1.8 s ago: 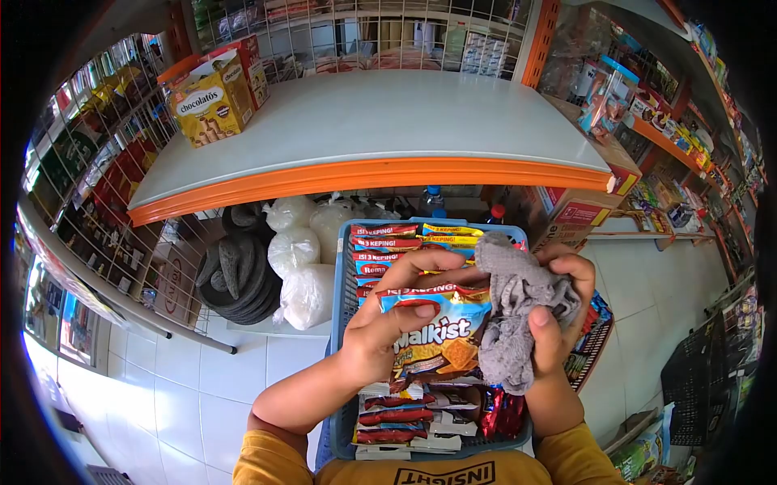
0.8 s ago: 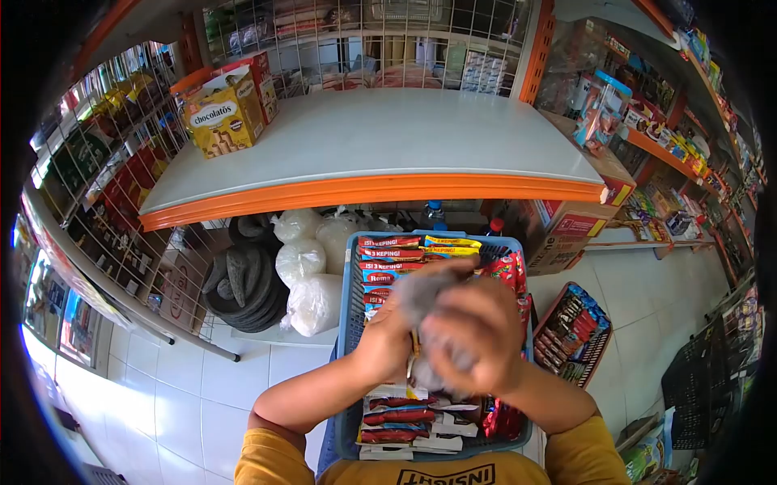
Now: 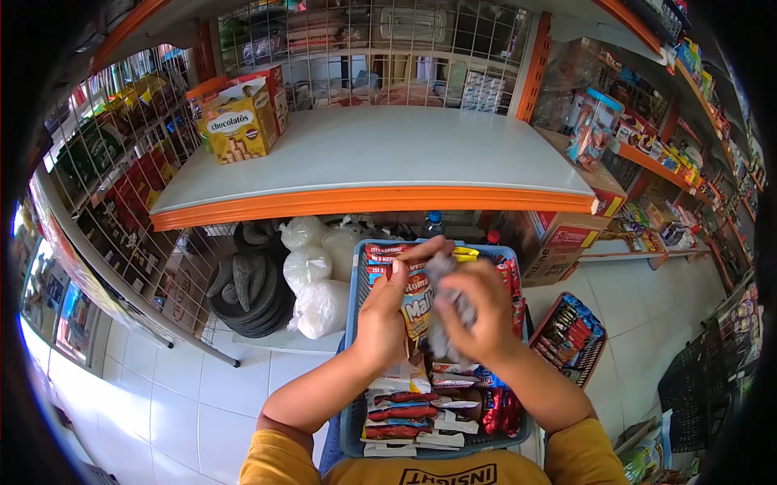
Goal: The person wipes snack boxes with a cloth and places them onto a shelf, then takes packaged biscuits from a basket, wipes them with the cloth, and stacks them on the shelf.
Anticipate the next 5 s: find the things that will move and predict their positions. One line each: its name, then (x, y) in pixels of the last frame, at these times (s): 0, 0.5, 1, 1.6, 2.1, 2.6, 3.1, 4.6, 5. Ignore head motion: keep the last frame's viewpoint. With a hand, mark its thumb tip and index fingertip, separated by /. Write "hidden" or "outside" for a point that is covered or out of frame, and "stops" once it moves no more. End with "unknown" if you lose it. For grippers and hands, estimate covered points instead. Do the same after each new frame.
grey cloth: (450, 306) (481, 256) (500, 310) (554, 266) (431, 301) (443, 308) (488, 310) (446, 340) (494, 295)
Malkist biscuit packet: (419, 309) (465, 333) (441, 337) (429, 301) (431, 302) (434, 304) (437, 305) (326, 266) (294, 167)
left hand: (391, 258)/(437, 243) (472, 319)/(502, 314) (416, 275)/(469, 294) (391, 249)/(429, 243) (411, 277)/(422, 247) (397, 259)/(430, 243) (424, 239)/(432, 240) (274, 210)/(293, 218) (292, 132)/(273, 145)
right hand: (440, 302)/(449, 286) (519, 228)/(514, 215) (486, 349)/(451, 270) (599, 269)/(561, 215) (426, 358)/(430, 274) (436, 347)/(443, 295) (497, 303)/(467, 256) (450, 359)/(449, 300) (513, 310)/(505, 256)

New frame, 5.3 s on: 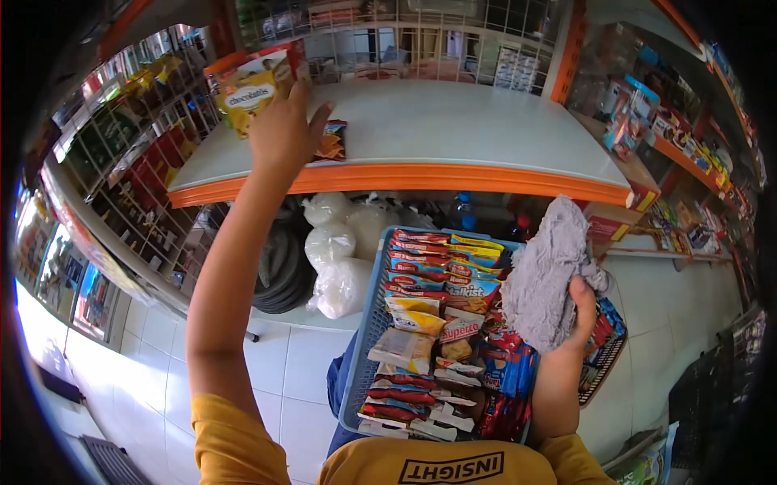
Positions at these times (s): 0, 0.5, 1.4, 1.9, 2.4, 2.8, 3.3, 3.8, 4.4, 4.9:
grey cloth: (549, 274) (520, 301) (499, 308) (509, 297) (448, 313) (470, 300) (502, 288) (468, 312) (456, 338) (482, 308)
Malkist biscuit packet: hidden (415, 236) (409, 251) (416, 242) (450, 255) (431, 278) (430, 276) (428, 323) (418, 267) (324, 130)
left hand: (330, 105)/(304, 98) (396, 237)/(404, 226) (395, 261)/(396, 244) (396, 247)/(393, 242) (430, 298)/(440, 251) (421, 298)/(434, 262) (394, 282)/(424, 259) (423, 272)/(416, 247) (399, 215)/(420, 231) (335, 110)/(314, 102)
right hand: (580, 281)/(558, 237) (537, 305)/(519, 275) (508, 317)/(507, 277) (503, 316)/(522, 269) (435, 345)/(450, 301) (458, 314)/(476, 281) (522, 274)/(508, 248) (467, 321)/(471, 267) (445, 360)/(463, 315) (474, 326)/(494, 281)

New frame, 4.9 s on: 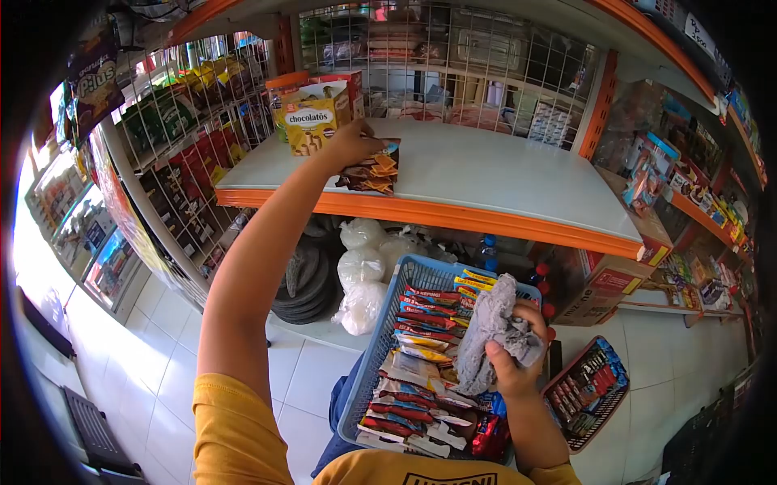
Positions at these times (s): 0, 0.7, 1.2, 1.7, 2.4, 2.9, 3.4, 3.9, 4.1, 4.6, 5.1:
grey cloth: (494, 332) (522, 313) (514, 312) (501, 324) (469, 340) (523, 318) (498, 378) (515, 334) (519, 328) (511, 312) (504, 305)
Malkist biscuit packet: (430, 295) (440, 295) (450, 267) (460, 297) (481, 295) (472, 335) (437, 245) (371, 153) stops
Malkist biscuit packet: hidden hidden hidden hidden hidden hidden hidden (424, 305) (424, 305) (435, 309) (442, 280)
left hand: (386, 146)/(368, 135) (421, 301)/(428, 290) (433, 271)/(433, 260) (445, 289)/(465, 278) (465, 334)/(480, 306) (472, 349)/(480, 316) (429, 242)/(417, 205) (364, 132)/(337, 111) (356, 129)/(331, 97) (419, 310)/(418, 302) (428, 263)/(429, 267)
right hand: (485, 347)/(507, 311) (531, 313)/(541, 290) (518, 314)/(530, 291) (496, 329)/(515, 302) (457, 357)/(469, 326) (530, 307)/(520, 285) (512, 374)/(481, 333) (544, 322)/(506, 297) (541, 317)/(514, 294) (533, 301)/(527, 283) (521, 321)/(526, 279)

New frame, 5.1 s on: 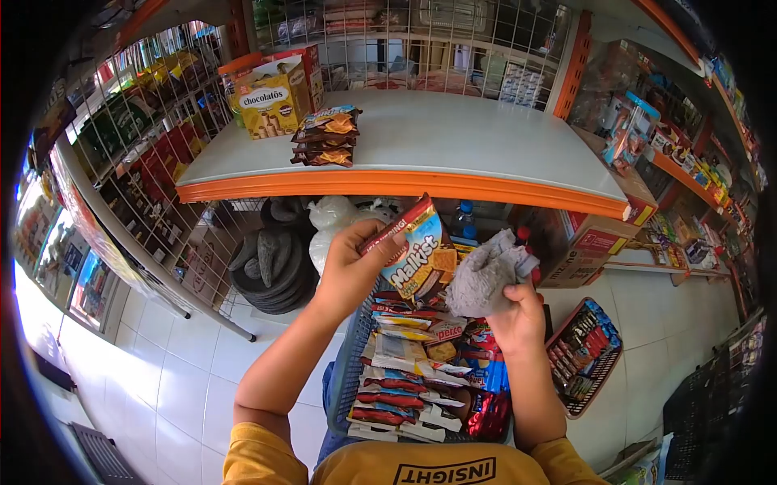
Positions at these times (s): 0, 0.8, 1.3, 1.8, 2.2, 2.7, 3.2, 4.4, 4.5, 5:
grey cloth: (488, 275) (477, 295) (505, 277) (476, 284) (487, 280) (533, 316) (540, 321) (526, 340) (531, 337) (506, 321)
Malkist biscuit packet: (416, 255) (412, 282) (431, 306) (431, 316) (439, 300) (484, 308) (488, 315) (478, 326) (478, 322) (457, 311)
left hand: (399, 238)/(401, 242) (402, 267)/(431, 249) (420, 274)/(454, 267) (418, 282)/(455, 282) (447, 293)/(466, 284) (495, 309)/(500, 290) (488, 314)/(495, 295) (480, 344)/(477, 311) (479, 341)/(477, 308) (469, 346)/(464, 309)
right hand: (508, 292)/(510, 245) (494, 296)/(494, 260) (505, 294)/(543, 270) (472, 309)/(508, 275) (481, 311)/(525, 282) (524, 347)/(553, 292) (539, 352)/(558, 307) (510, 383)/(537, 327) (517, 376)/(540, 318) (492, 360)/(514, 307)

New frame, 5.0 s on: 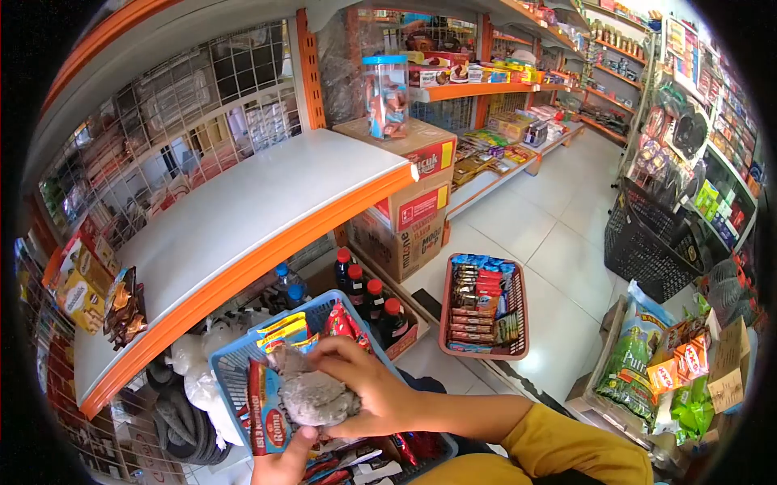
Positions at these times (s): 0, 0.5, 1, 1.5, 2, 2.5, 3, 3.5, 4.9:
grey cloth: (313, 392) (307, 398) (308, 395) (320, 372) (272, 383) (265, 390) (250, 421) (265, 377) (273, 424)
Malkist biscuit packet: (270, 409) (262, 411) (263, 410) (297, 415) (268, 414) (235, 420) (222, 426) (242, 412) (109, 291)
left hand: (304, 427)/(287, 394) (288, 428)/(267, 397) (294, 426)/(252, 393) (337, 438)/(277, 382) (226, 421)/(259, 381) (178, 424)/(220, 380) (176, 435)/(204, 387) (246, 432)/(220, 383) (101, 267)/(98, 273)
right hand: (328, 430)/(311, 374) (315, 432)/(299, 374) (317, 428)/(301, 373) (314, 390)/(326, 331) (274, 399)/(265, 363) (260, 394)/(256, 339) (261, 451)/(227, 380) (265, 405)/(256, 333) (288, 451)/(260, 403)

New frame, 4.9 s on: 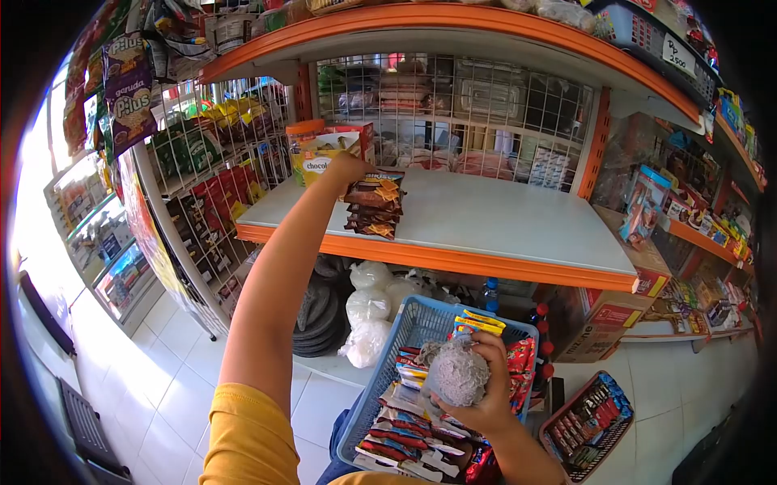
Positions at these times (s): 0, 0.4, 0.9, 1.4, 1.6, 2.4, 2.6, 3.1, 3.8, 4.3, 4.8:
grey cloth: (456, 372) (483, 360) (527, 332) (517, 332) (511, 336) (447, 376) (466, 354) (451, 361) (472, 346) (481, 361) (474, 362)
Malkist biscuit packet: hidden (425, 352) (429, 353) (427, 335) (433, 347) (441, 322) (424, 350) (406, 340) (435, 377) (425, 344) (373, 168)
left hand: (376, 168)/(365, 169) (378, 166)/(360, 150) (419, 358)/(425, 346) (424, 322)/(427, 315) (431, 321)/(435, 324) (441, 345)/(456, 308) (444, 351)/(456, 320) (385, 317)/(425, 298) (439, 348)/(441, 336) (414, 298)/(421, 304) (367, 140)/(358, 142)
right hand: (437, 397)/(470, 353) (459, 381)/(502, 333) (531, 335)/(542, 317) (517, 335)/(533, 315) (502, 342)/(524, 316) (429, 388)/(450, 357) (453, 361)/(473, 335) (443, 371)/(463, 338) (466, 356)/(472, 331) (465, 359)/(485, 330) (475, 355)/(491, 330)

